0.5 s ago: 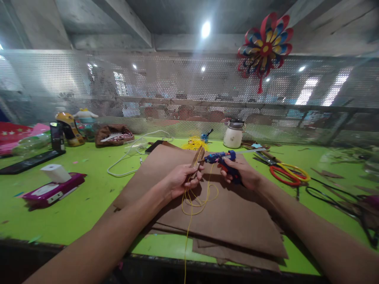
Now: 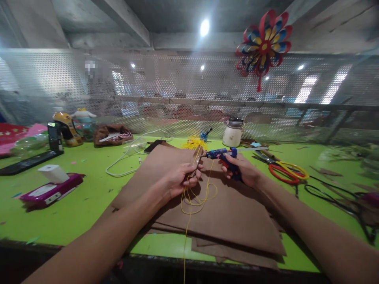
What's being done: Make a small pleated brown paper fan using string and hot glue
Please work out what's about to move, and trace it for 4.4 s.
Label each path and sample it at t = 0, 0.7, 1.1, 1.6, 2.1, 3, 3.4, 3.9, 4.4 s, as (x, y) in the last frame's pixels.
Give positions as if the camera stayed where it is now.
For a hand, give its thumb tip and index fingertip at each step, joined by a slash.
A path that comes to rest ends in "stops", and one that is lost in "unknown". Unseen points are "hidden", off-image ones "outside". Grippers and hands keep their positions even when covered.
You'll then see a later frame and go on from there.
pleated brown paper fan with yellow string: (195, 161) (195, 159) (195, 160) (195, 160) (195, 160) (195, 159) (195, 160) (197, 160) (205, 163)
left hand: (197, 168)/(202, 168) (197, 169)/(202, 168) (197, 168)/(202, 167) (196, 168)/(201, 168) (196, 169)/(201, 168) (196, 168)/(201, 167) (197, 169)/(202, 168) (198, 169)/(202, 169) (208, 172)/(212, 177)
right hand: (227, 156)/(221, 162) (227, 155)/(222, 159) (228, 154)/(223, 160) (226, 158)/(220, 163) (227, 159)/(220, 162) (225, 159)/(219, 165) (226, 155)/(221, 160) (229, 168)/(227, 164) (207, 158)/(206, 158)

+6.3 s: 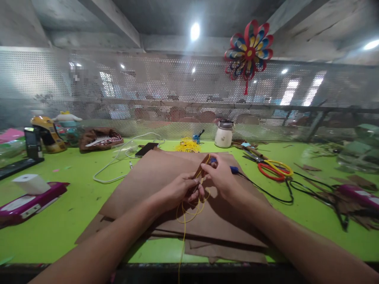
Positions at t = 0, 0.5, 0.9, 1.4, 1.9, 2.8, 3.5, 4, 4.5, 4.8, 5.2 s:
pleated brown paper fan with yellow string: (200, 170) (199, 168) (201, 170) (201, 170) (184, 161) (183, 164) (184, 166) (196, 167) (201, 169) stops
left hand: (202, 179)/(204, 195) (197, 179)/(201, 189) (200, 182)/(201, 190) (198, 184)/(195, 195) (186, 169)/(191, 164) (186, 171)/(190, 166) (188, 172)/(190, 168) (199, 176)/(201, 184) (202, 179)/(205, 182) (203, 180)/(207, 179) (203, 181)/(208, 181)
right hand: (200, 163)/(203, 159) (206, 162)/(207, 156) (208, 160)/(210, 157) (211, 160)/(211, 155) (196, 178)/(199, 189) (183, 202)/(180, 207) (185, 210)/(189, 219) (205, 158)/(208, 152) (211, 156)/(209, 157) (212, 155)/(211, 153) (215, 152)/(213, 150)

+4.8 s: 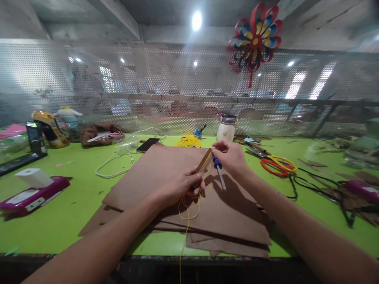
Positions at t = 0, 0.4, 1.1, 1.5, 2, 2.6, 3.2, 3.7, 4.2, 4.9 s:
pleated brown paper fan with yellow string: (203, 164) (204, 165) (203, 175) (206, 178) (210, 188) (209, 193) (214, 185) (205, 201) (208, 203) (210, 203)
left hand: (205, 175)/(209, 175) (204, 176)/(209, 176) (203, 180)/(213, 182) (200, 181)/(209, 188) (199, 189)/(209, 200) (201, 193)/(219, 201) (210, 184)/(222, 187) (210, 190)/(213, 208) (215, 199)/(219, 206) (216, 200)/(218, 208)
right hand: (213, 150)/(212, 148) (217, 147)/(215, 145) (221, 165)/(216, 170) (228, 168)/(220, 172) (228, 199)/(209, 187) (230, 197)/(217, 196) (233, 188)/(224, 183) (229, 197)/(217, 198) (227, 200)/(214, 198) (227, 201)/(216, 201)

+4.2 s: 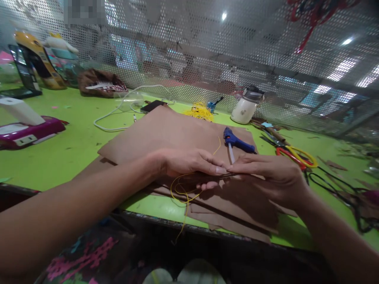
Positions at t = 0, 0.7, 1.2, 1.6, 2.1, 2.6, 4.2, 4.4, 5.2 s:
pleated brown paper fan with yellow string: (216, 178) (219, 179) (224, 179) (222, 177) (225, 177) (216, 166) (206, 145) (204, 142) (201, 145)
blue hot glue gun: (234, 140) (234, 140) (234, 140) (234, 140) (234, 140) (234, 140) hidden (237, 130) (250, 135)
left hand: (227, 175)/(229, 184) (229, 178)/(229, 186) (229, 180)/(228, 183) (232, 172)/(229, 184) (230, 178)/(228, 183) (225, 160)/(228, 166) (213, 139)/(216, 141) (210, 138)/(212, 138) (208, 140)/(210, 139)
right hand: (239, 180)/(227, 174) (241, 181)/(227, 178) (244, 183)/(239, 177) (240, 180)/(236, 176) (244, 181)/(243, 173) (245, 171)/(236, 136) unknown

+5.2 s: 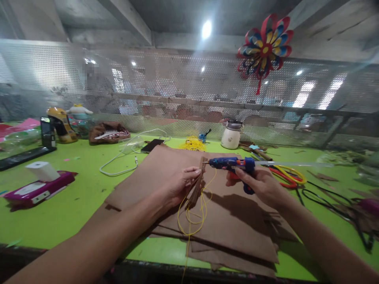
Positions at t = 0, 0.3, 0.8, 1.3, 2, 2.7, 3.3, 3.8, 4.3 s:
right hand: (235, 171)/(230, 181) (236, 169)/(233, 182) (236, 172)/(237, 185) (241, 167)/(242, 181) (239, 170)/(242, 182) (238, 169)/(239, 180) (235, 175)/(237, 186) (239, 167)/(241, 178) unknown

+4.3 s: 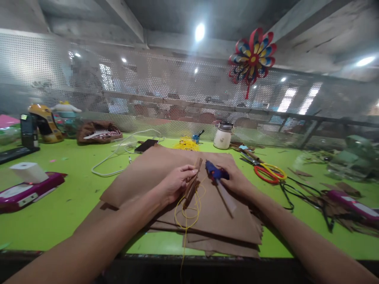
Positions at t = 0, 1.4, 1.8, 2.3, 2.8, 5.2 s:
pleated brown paper fan with yellow string: (192, 181) (195, 185) (196, 187) (196, 186) (199, 187) (190, 178)
left hand: (199, 174)/(197, 172) (203, 178)/(201, 176) (202, 178)/(202, 177) (202, 178)/(205, 176) (205, 184)/(210, 176) (193, 172)/(189, 171)

